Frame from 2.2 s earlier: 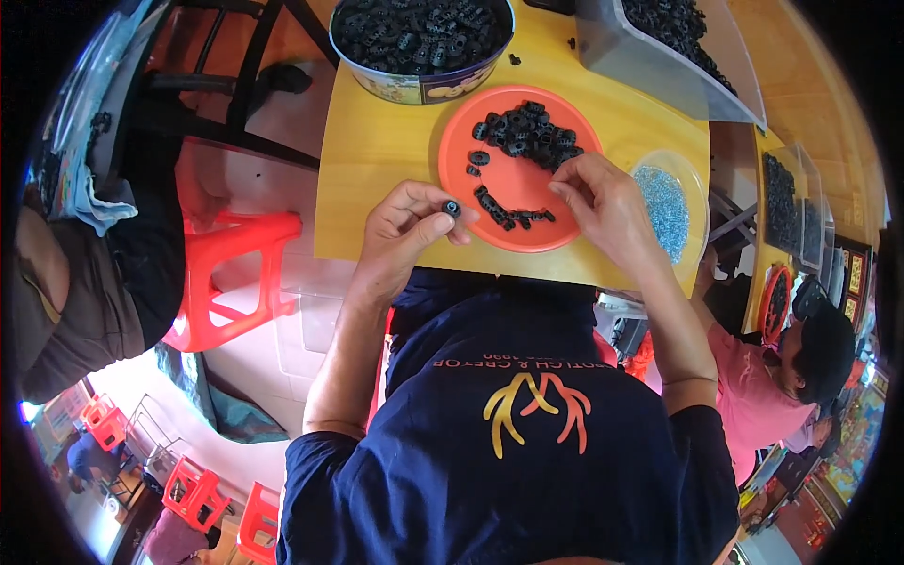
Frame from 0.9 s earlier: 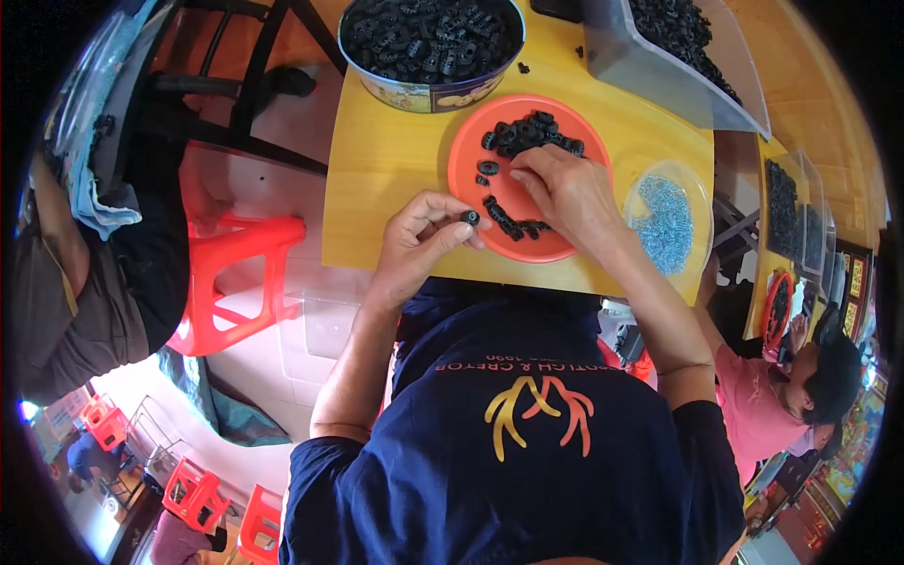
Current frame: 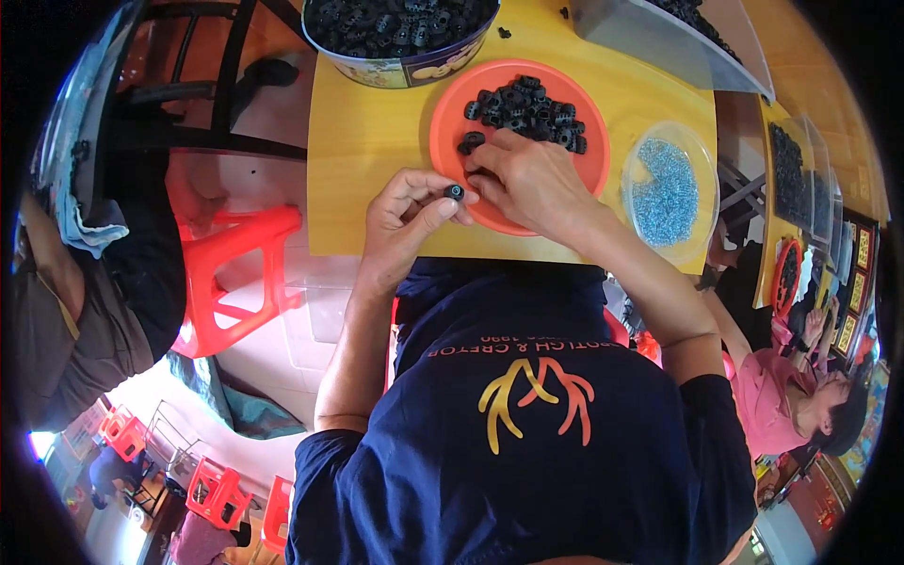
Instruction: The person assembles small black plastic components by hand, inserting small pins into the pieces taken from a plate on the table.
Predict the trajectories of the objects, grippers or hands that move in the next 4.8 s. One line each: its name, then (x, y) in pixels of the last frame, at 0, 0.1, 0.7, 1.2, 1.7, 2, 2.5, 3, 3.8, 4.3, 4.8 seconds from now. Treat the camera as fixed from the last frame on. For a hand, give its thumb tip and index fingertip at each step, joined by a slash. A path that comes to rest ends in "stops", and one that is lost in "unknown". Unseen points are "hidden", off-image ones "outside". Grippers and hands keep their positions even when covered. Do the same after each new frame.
black plastic housing: (453, 192) (454, 192) (455, 182) (456, 174) (490, 159) (499, 156) (514, 154) (522, 158) (542, 169) (547, 174) (547, 197)
small black plastic pin: hidden hidden (474, 167) (498, 147) (506, 156) (518, 151) (532, 153) (541, 156) (565, 168) (568, 176) (562, 200)
right hand: (486, 180)/(484, 168) (487, 178)/(481, 166) (493, 173)/(490, 155) (505, 156)/(503, 141) (518, 160)/(507, 146) (527, 158)/(518, 142) (545, 162)/(537, 143) (553, 165)/(546, 149) (574, 177)/(570, 157) (572, 191)/(577, 177) (567, 204)/(580, 199)

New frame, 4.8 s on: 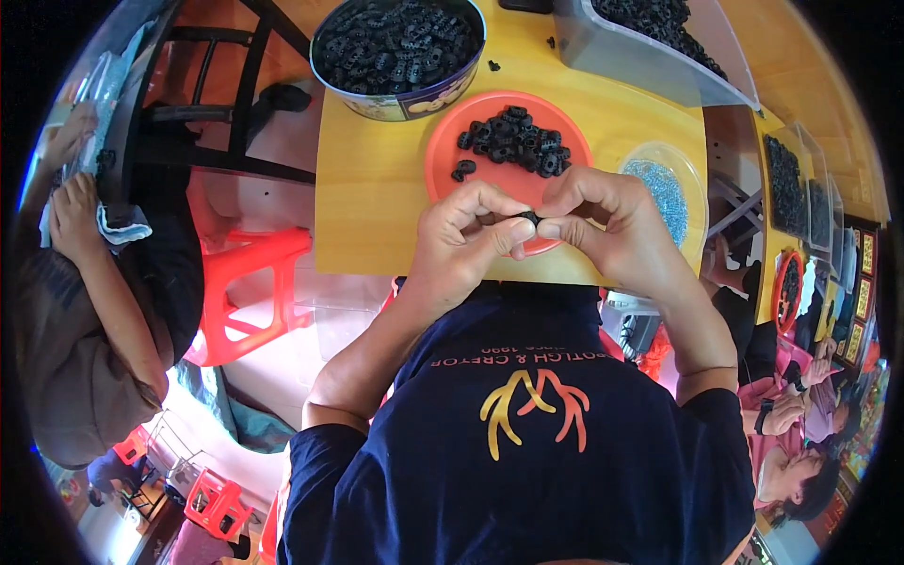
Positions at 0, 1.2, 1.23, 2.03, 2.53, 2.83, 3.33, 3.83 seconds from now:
black plastic housing: (525, 219) (520, 189) (519, 191) (524, 195) (519, 213) (517, 210) (520, 197) (527, 213)
small black plastic pin: (537, 220) (537, 189) (536, 191) (541, 195) (540, 196) (539, 197) (537, 198) hidden
left hand: (525, 225)/(517, 216) (513, 192)/(512, 186) (514, 195)/(512, 188) (523, 204)/(520, 194) (520, 223)/(516, 214) (519, 220)/(515, 212) (519, 208)/(517, 192) (527, 224)/(525, 211)
right hand: (545, 225)/(556, 220) (542, 195)/(553, 187) (539, 198)/(553, 189) (557, 186)/(549, 205) (531, 219)/(553, 220) (523, 216)/(547, 217) (563, 186)/(557, 208) (539, 221)/(557, 222)

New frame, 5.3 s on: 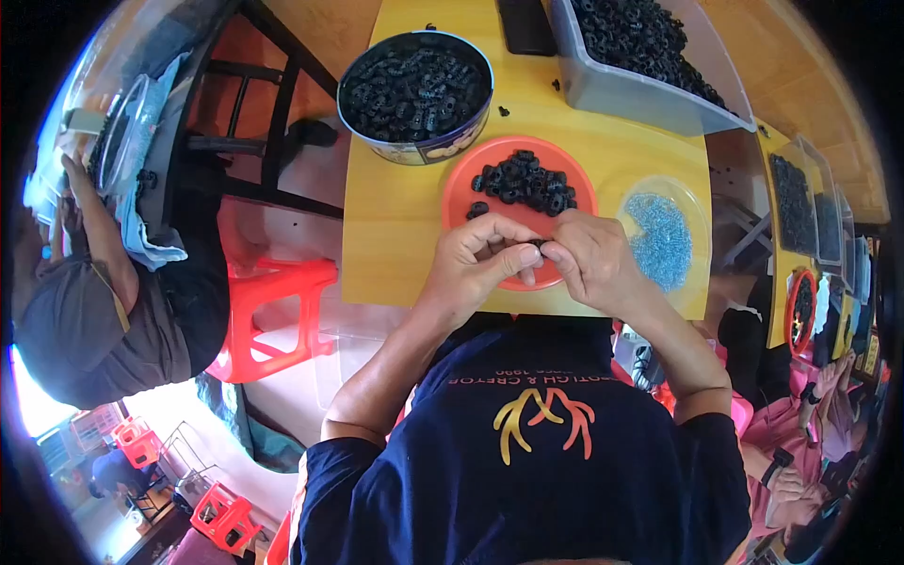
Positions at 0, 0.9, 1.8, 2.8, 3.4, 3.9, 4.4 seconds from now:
left hand: (532, 251)/(533, 242) (457, 217)/(461, 210) (513, 242)/(509, 227) (512, 253)/(517, 236) (501, 251)/(500, 232) stops
right hand: (543, 250)/(564, 250) (615, 219)/(620, 214) (568, 250)/(575, 244) (626, 226)/(626, 220) (640, 231)/(640, 225) stops

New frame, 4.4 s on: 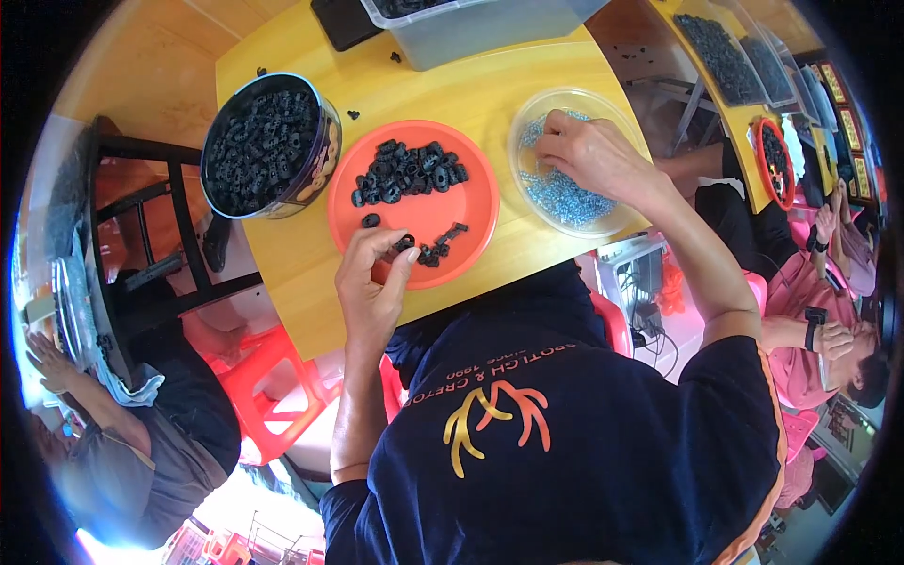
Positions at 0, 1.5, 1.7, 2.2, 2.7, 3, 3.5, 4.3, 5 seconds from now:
black plastic housing: (404, 243) (410, 237) (422, 229) (537, 175) (553, 149) (541, 146) (539, 130) (533, 136) (515, 133)
left hand: (412, 252)/(402, 235) (417, 247)/(407, 231) (429, 239)/(422, 223) (541, 186)/(537, 163) (559, 162)/(552, 144) (548, 157)/(541, 139) (549, 143)/(539, 123) (545, 146)/(535, 128) (524, 139)/(516, 123)
right hand: (553, 160)/(550, 150) (559, 141)/(551, 132) (562, 141)/(553, 132) (571, 144)/(563, 136) (574, 146)/(565, 135) (581, 134)/(571, 123) (564, 141)/(549, 125) (562, 144)/(549, 110) (562, 150)/(553, 126)

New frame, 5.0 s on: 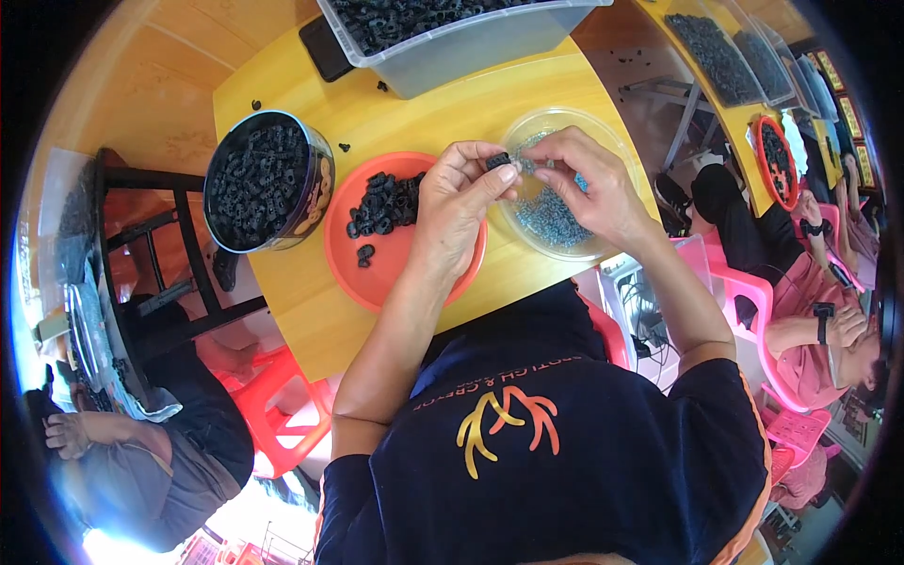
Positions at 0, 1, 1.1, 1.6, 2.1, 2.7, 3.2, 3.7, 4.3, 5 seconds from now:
black plastic housing: (497, 161) (463, 198) (451, 208) (436, 229) (399, 256) (327, 294) (326, 293) (331, 296) (346, 303) (383, 257)
tiny silver-blue metal spring: hidden hidden hidden (438, 223) (375, 260) (326, 292) (326, 292) (332, 294) (350, 300) (387, 254)
small black plastic pin: (450, 257) (450, 257) (450, 257) (450, 257) (450, 257) (450, 257) (452, 255) (415, 248) (397, 248) (402, 243)
left hand: (506, 167)/(498, 150) (464, 210)/(464, 187) (446, 217)/(452, 193) (426, 237)/(430, 218) (395, 266)/(395, 250) (323, 304)/(322, 290) (323, 304)/(320, 291) (328, 307)/(324, 292) (344, 312)/(338, 293) (380, 267)/(381, 251)
right hand: (546, 174)/(535, 151) (508, 184)/(499, 175) (497, 179)/(483, 168) (452, 225)/(441, 210) (431, 281)/(401, 252) (446, 242)/(435, 234) (464, 257)/(460, 244) (425, 247)/(414, 242) (408, 250)/(388, 236) (419, 238)/(400, 225)

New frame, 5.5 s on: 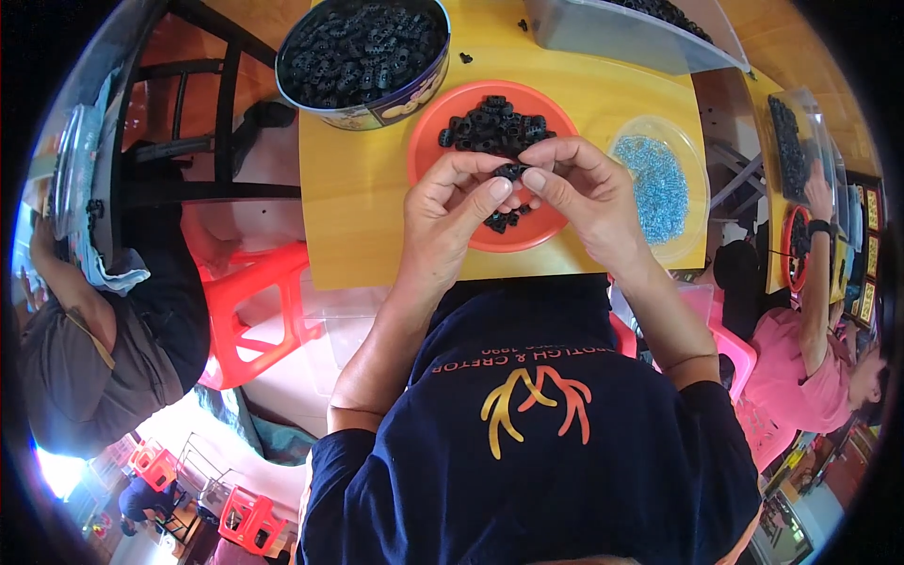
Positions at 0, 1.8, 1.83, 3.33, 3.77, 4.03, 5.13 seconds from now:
black plastic housing: (504, 172) (522, 180) (523, 179) (532, 205) (523, 190) (525, 197) (536, 181)
small black plastic pin: (518, 171) (537, 180) (540, 177) (544, 207) (532, 189) (539, 195) hidden
left hand: (500, 183)/(503, 165) (521, 190)/(519, 171) (522, 190)/(520, 171) (532, 215)/(528, 201) (522, 202)/(521, 190) (521, 208)/(520, 193) (531, 192)/(534, 177)
right hand: (535, 178)/(524, 157) (551, 185)/(547, 171) (552, 186)/(548, 173) (551, 212)/(559, 204) (539, 194)/(537, 187) (551, 201)/(550, 183) (551, 191)/(558, 202)

